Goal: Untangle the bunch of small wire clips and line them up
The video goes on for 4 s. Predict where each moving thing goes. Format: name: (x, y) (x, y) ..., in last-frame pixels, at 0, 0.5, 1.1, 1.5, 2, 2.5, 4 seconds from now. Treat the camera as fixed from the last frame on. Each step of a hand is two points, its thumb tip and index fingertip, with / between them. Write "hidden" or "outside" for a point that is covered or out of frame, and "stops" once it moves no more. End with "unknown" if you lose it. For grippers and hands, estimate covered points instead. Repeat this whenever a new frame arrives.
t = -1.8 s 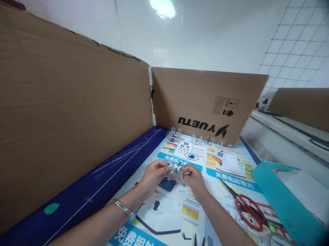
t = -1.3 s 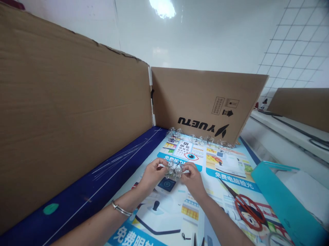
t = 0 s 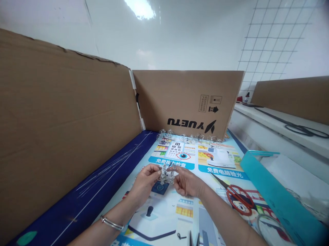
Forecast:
right hand: (179, 167)/(169, 168) (176, 175)/(177, 175) (175, 179)/(177, 163) (178, 177)/(175, 168) (176, 181)/(174, 176) (173, 179)/(173, 175) (171, 177)/(173, 164)

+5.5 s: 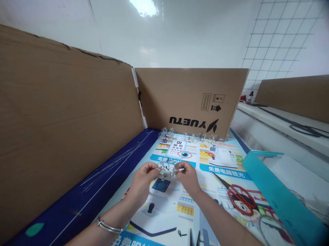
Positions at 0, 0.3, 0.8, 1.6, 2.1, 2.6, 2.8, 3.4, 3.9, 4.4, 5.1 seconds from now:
bunch of small clear and silver wire clips: (167, 171) (168, 171) (168, 171) (172, 170) (186, 171) (176, 177) (175, 177) (173, 177) (171, 170) (180, 149) (182, 145)
left hand: (161, 169)/(159, 169) (161, 169)/(160, 170) (161, 170)/(160, 170) (159, 166)/(161, 165) (163, 175)/(165, 176) (170, 188)/(171, 174) (170, 189)/(172, 176) (170, 189)/(165, 189) (167, 182)/(164, 166) (164, 151)/(173, 152) (171, 142)/(171, 147)
right hand: (176, 170)/(177, 169) (177, 170)/(179, 166) (177, 173)/(177, 168) (181, 172)/(184, 167) (187, 171)/(188, 167) (182, 177)/(183, 169) (182, 176)/(182, 169) (180, 176)/(181, 170) (183, 165)/(183, 163) (192, 150)/(192, 147) (193, 147)/(193, 145)

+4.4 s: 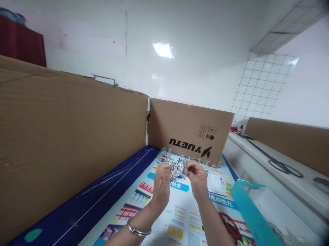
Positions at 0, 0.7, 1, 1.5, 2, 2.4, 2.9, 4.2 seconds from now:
left hand: (168, 170)/(173, 171) (171, 163)/(171, 167) (175, 168)/(175, 172) (171, 163)/(170, 167) (176, 168)/(174, 172) (174, 165)/(174, 165) (173, 176)/(177, 167) (176, 169)/(177, 161)
right hand: (187, 171)/(187, 169) (187, 169)/(188, 167) (185, 172)/(184, 173) (187, 171)/(186, 170) (184, 173)/(184, 175) (188, 172)/(187, 171) (183, 175)/(178, 175) (184, 173)/(185, 171)

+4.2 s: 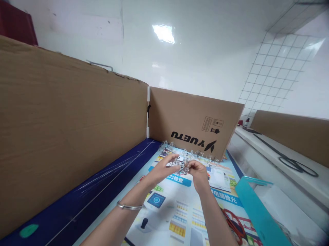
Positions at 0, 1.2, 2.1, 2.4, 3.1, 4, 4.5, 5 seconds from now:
left hand: (178, 167)/(180, 158) (181, 170)/(184, 166) (178, 172)/(185, 169) (176, 172)/(181, 173) (169, 166)/(172, 168) (173, 171)/(177, 174) (169, 169)/(173, 170) (173, 171)/(175, 173)

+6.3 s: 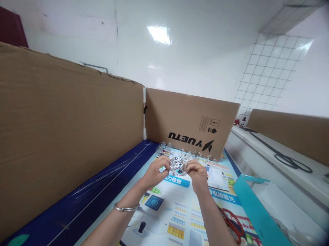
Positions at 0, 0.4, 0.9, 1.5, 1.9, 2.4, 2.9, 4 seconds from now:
bunch of small clear and silver wire clips: (178, 167) (178, 166) (180, 169) (180, 168) (179, 169) (179, 169) (179, 170) (172, 176)
left hand: (166, 169)/(169, 172) (167, 169)/(169, 172) (170, 173)/(173, 175) (170, 173)/(172, 175) (169, 174)/(172, 176) (169, 173)/(171, 175) (169, 175)/(172, 176) (164, 178)/(168, 178)
right hand: (188, 170)/(187, 171) (187, 171)/(186, 172) (186, 173)/(185, 175) (188, 173)/(187, 175) (187, 174)/(186, 176) (188, 173)/(186, 175) (186, 174)/(185, 176) (182, 179)/(179, 179)

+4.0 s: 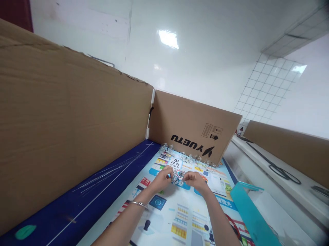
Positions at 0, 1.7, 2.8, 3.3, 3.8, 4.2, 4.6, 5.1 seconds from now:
bunch of small clear and silver wire clips: (178, 178) (182, 162) stops
left hand: (169, 179)/(173, 179) (165, 174)/(167, 168) (212, 204)/(216, 212) (230, 216)/(243, 223) outside outside outside outside
right hand: (187, 182)/(184, 181) (186, 163)/(187, 160) (219, 144)/(216, 148) (226, 150)/(220, 153) (214, 200)/(216, 202) outside outside (234, 222)/(227, 215)

